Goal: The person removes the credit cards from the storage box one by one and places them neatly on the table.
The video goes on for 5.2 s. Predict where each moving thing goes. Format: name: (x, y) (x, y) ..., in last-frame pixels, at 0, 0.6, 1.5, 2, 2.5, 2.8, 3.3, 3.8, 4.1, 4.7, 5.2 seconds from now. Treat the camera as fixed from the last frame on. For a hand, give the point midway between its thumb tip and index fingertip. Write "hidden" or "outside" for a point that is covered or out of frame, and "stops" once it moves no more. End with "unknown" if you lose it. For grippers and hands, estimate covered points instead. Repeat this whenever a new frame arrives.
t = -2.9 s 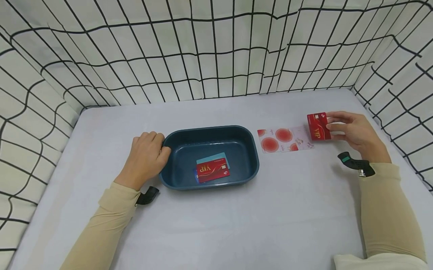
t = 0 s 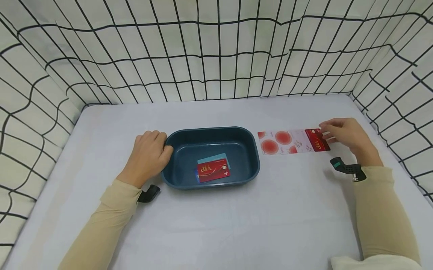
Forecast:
right hand: (310, 125) (295, 125) (268, 130) (250, 133) (227, 140) (216, 144) (204, 152) (202, 158) (201, 161) (199, 167) (198, 171)

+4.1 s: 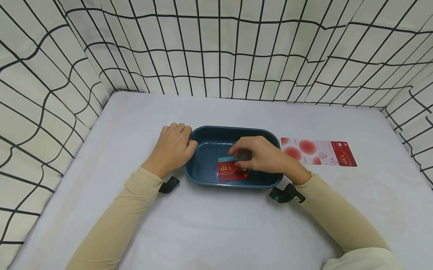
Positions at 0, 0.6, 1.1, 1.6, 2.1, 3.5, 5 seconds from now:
right hand: (224, 160) (222, 166) (220, 169) (220, 171) (222, 172) (223, 167) (225, 164)

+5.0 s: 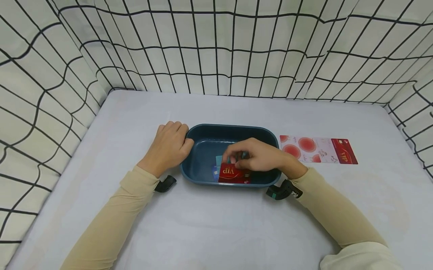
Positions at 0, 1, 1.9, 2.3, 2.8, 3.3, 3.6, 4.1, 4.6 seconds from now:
red VIP card: (235, 173) (231, 166) (233, 163) (232, 159) (242, 156) (255, 152) (266, 150) (284, 148) (300, 144)
right hand: (222, 163) (223, 152) (226, 150) (226, 147) (237, 141) (251, 138) (263, 137) (281, 135) (299, 131)

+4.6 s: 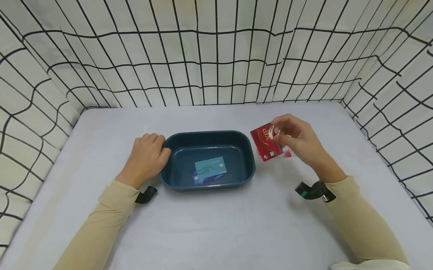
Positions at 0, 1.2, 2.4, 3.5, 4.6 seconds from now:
red VIP card: (267, 142) (299, 130) (317, 126) (325, 133) (327, 140)
right hand: (264, 130) (297, 120) (315, 115) (323, 122) (324, 129)

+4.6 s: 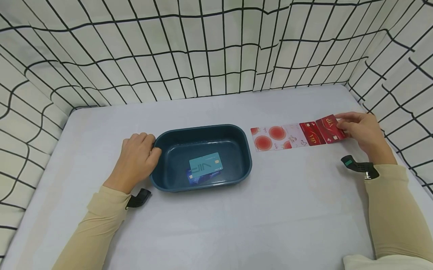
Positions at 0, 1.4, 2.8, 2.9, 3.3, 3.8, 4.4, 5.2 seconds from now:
red VIP card: (330, 129) (329, 131) (313, 139) stops
right hand: (327, 117) (327, 120) (316, 114) (313, 114) (301, 113) (287, 115) (273, 118) (253, 121)

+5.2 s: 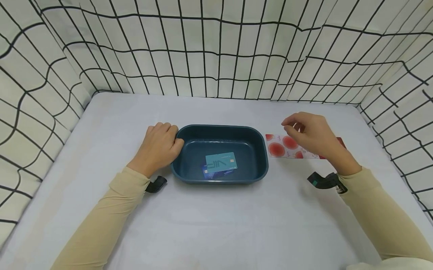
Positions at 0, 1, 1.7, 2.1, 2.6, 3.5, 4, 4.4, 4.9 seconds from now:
right hand: (275, 127) (251, 132) (232, 140) (222, 144) (214, 150) (209, 157) (207, 161) stops

